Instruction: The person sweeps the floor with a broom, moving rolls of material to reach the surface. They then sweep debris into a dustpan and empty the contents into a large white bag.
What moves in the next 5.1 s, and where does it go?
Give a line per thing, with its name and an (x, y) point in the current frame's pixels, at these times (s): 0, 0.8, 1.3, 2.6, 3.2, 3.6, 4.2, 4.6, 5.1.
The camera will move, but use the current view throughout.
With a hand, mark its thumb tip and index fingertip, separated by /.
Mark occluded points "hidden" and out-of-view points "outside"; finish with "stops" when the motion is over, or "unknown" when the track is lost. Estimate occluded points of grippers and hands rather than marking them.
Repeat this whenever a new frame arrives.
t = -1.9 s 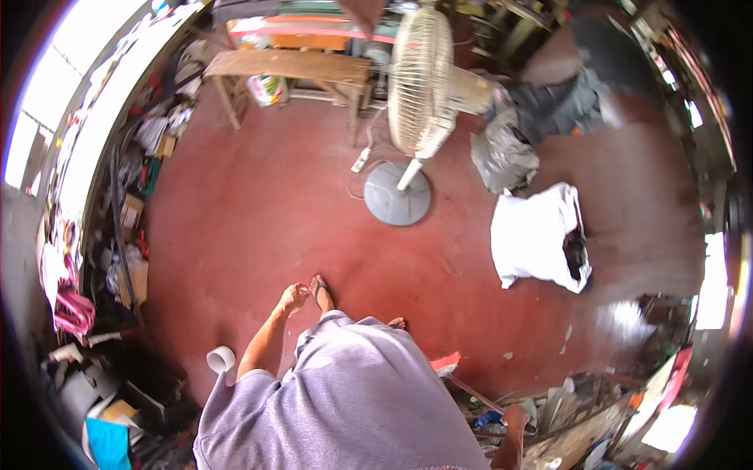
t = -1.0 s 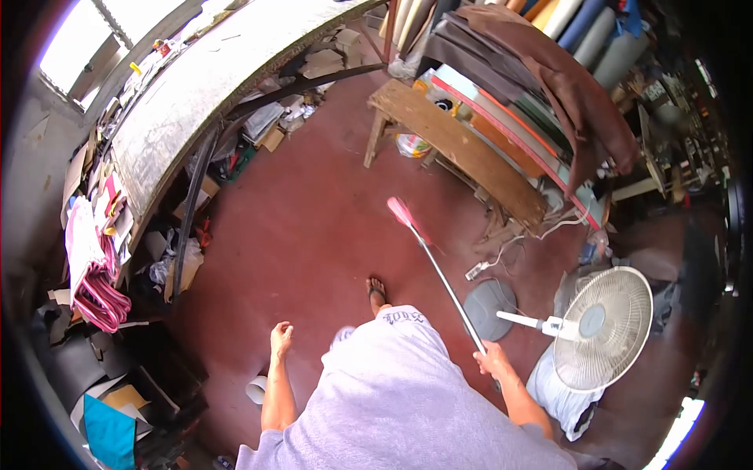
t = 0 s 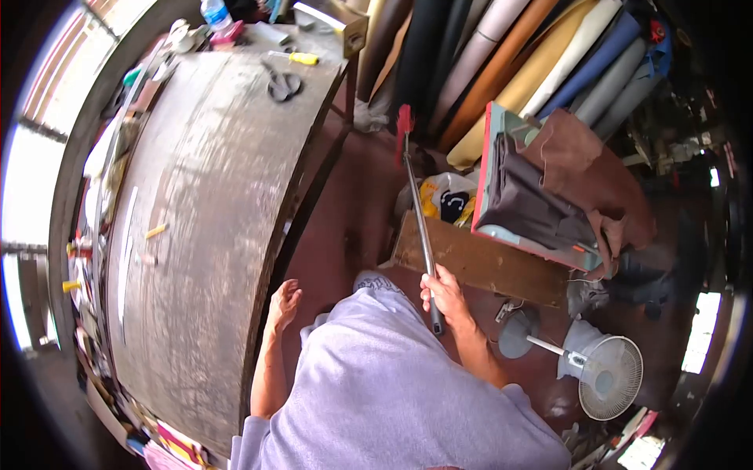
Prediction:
red broom with metal handle: (418, 209) (475, 99) (495, 75) (501, 104) (515, 115) (508, 100) (501, 94) (504, 118) (499, 95)
tan-yellow roll of material: (526, 78) (526, 78) (526, 78) (526, 78) (526, 78) (526, 78) (526, 78) (537, 75) (540, 69)
left hand: (300, 291)/(295, 282) (410, 77)/(412, 73) outside outside unknown
right hand: (424, 276)/(425, 274) (456, 116)/(455, 120) (476, 75)/(476, 74) (492, 103)/(489, 106) (511, 118)/(511, 116) (492, 97)/(491, 95) (477, 82)/(474, 85) (484, 106)/(481, 106) (484, 86)/(480, 88)

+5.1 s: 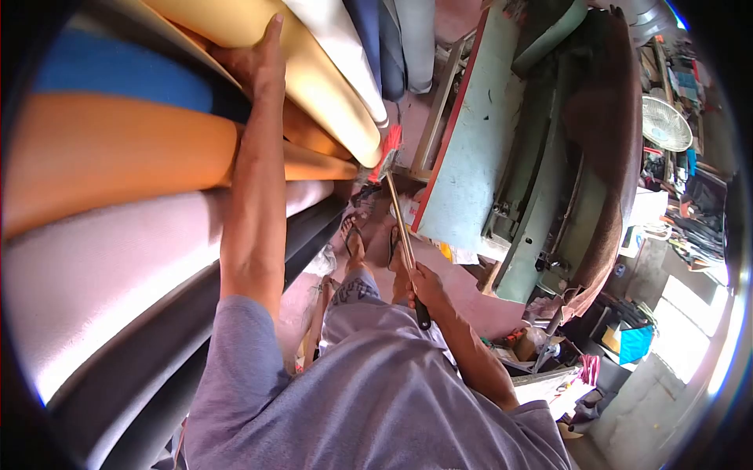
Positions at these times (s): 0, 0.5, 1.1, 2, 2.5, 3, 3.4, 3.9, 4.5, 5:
red broom with metal handle: (398, 211) (392, 200) (410, 238) (402, 236) (401, 232) (409, 238) (401, 243) (401, 210) (379, 183) (395, 172)
tan-yellow roll of material: (304, 65) (314, 111) stops
left hand: (283, 16)/(224, 40) (256, 211)/(230, 184) (205, 328)/(197, 318) (198, 336)/(192, 327) (201, 331)/(195, 323) (202, 327)/(199, 318) (206, 324)/(205, 316) (208, 320)/(207, 311) (214, 321)/(213, 311) (214, 324)/(213, 314)
right hand: (411, 270)/(405, 266) (393, 238)/(389, 243) (437, 307)/(439, 286) (430, 288)/(427, 267) (431, 282)/(429, 259) (433, 312)/(441, 292) (436, 324)/(442, 304) (400, 260)/(405, 245) (378, 200)/(378, 202) (389, 203)/(388, 205)

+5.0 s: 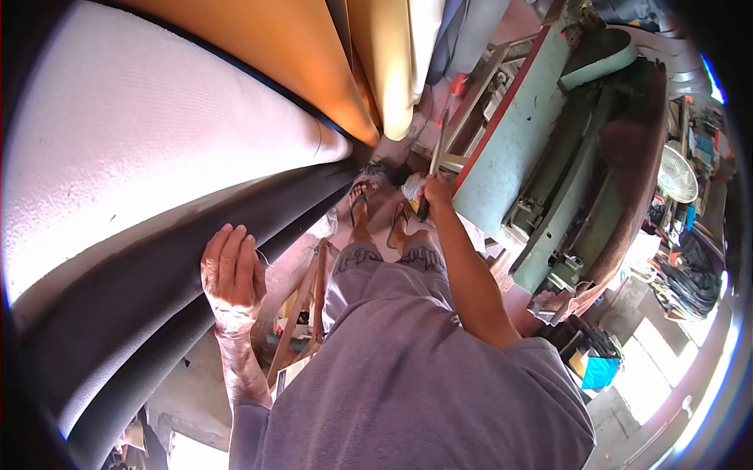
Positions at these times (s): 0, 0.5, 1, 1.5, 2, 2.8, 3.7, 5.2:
red broom with metal handle: (439, 145) (430, 175) (423, 189) (424, 172) (438, 214) (445, 241) (430, 258) (441, 276)
right hand: (426, 172)/(425, 174) (435, 209)/(430, 204) (417, 222)/(412, 226) (419, 218)/(420, 211) (449, 289)/(458, 263) (474, 295)/(471, 275) (457, 281)/(450, 268) (484, 305)/(478, 288)

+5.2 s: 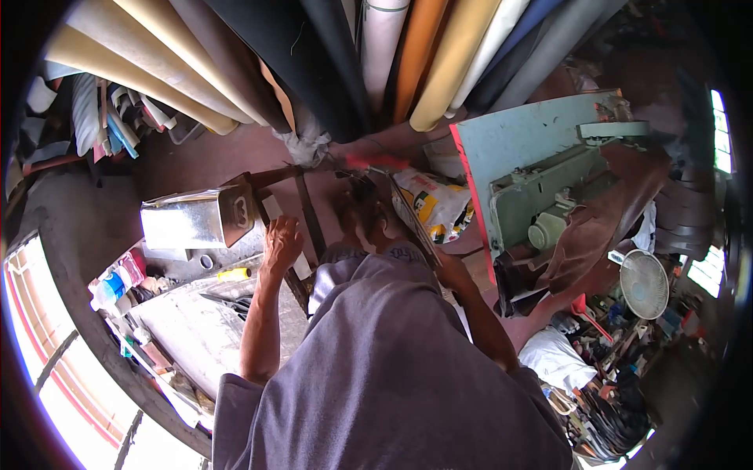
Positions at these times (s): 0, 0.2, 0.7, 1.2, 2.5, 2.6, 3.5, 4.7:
red broom with metal handle: (407, 207) (417, 192) (389, 205) (392, 199) (394, 190) (394, 188) (399, 186) (393, 205)
left hand: (298, 234)/(297, 220) (295, 235)/(295, 223) (292, 229)/(293, 223) (294, 228)/(293, 216) (295, 222)/(295, 215) (294, 221)/(294, 214) (293, 221)/(292, 219) (288, 210)/(285, 208)
right hand: (435, 265)/(436, 246) (432, 254)/(437, 234) (415, 263)/(418, 241) (420, 247)/(417, 227) (430, 263)/(438, 243) (429, 262)/(438, 242) (430, 252)/(437, 240) (422, 258)/(421, 239)

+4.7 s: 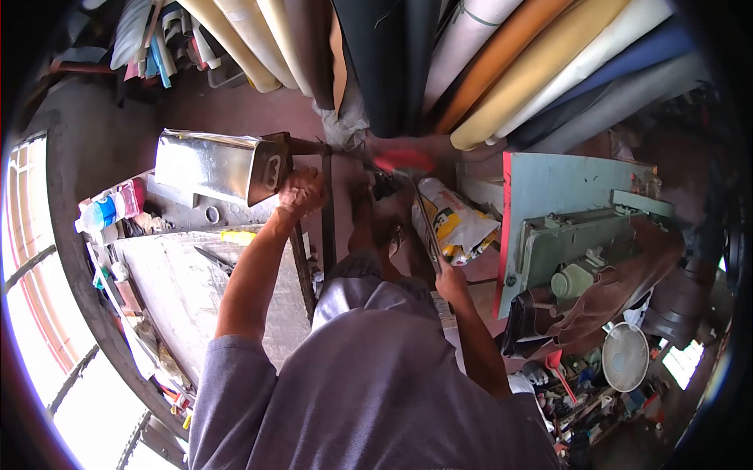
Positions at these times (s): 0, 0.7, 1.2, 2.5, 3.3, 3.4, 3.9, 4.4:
red broom with metal handle: (425, 214) (448, 227) (434, 220) (379, 211) (412, 236) (413, 241) (460, 216) (463, 227)
right hand: (439, 275)/(442, 255) (455, 298)/(462, 281) (465, 297)/(466, 273) (398, 259)/(397, 240) (427, 288)/(431, 271) (436, 306)/(440, 287) (461, 273)/(467, 258) (466, 298)/(474, 281)

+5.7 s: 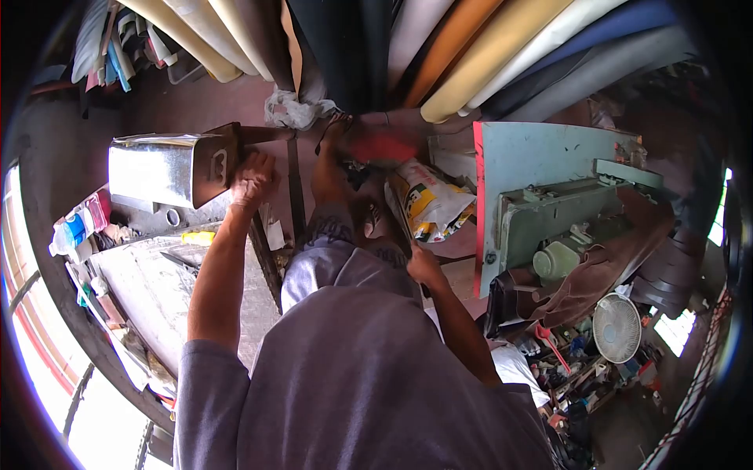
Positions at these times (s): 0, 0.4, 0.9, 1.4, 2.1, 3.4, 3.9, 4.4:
red broom with metal handle: (399, 206) (419, 195) (431, 181) (424, 183) (422, 190) (384, 216) (338, 167) (381, 214)
right hand: (413, 260)/(416, 239) (426, 260)/(430, 238) (433, 252)/(439, 230) (439, 247)/(444, 228) (430, 262)/(438, 241) (419, 294)/(420, 268) (364, 230)/(364, 206) (421, 284)/(422, 263)

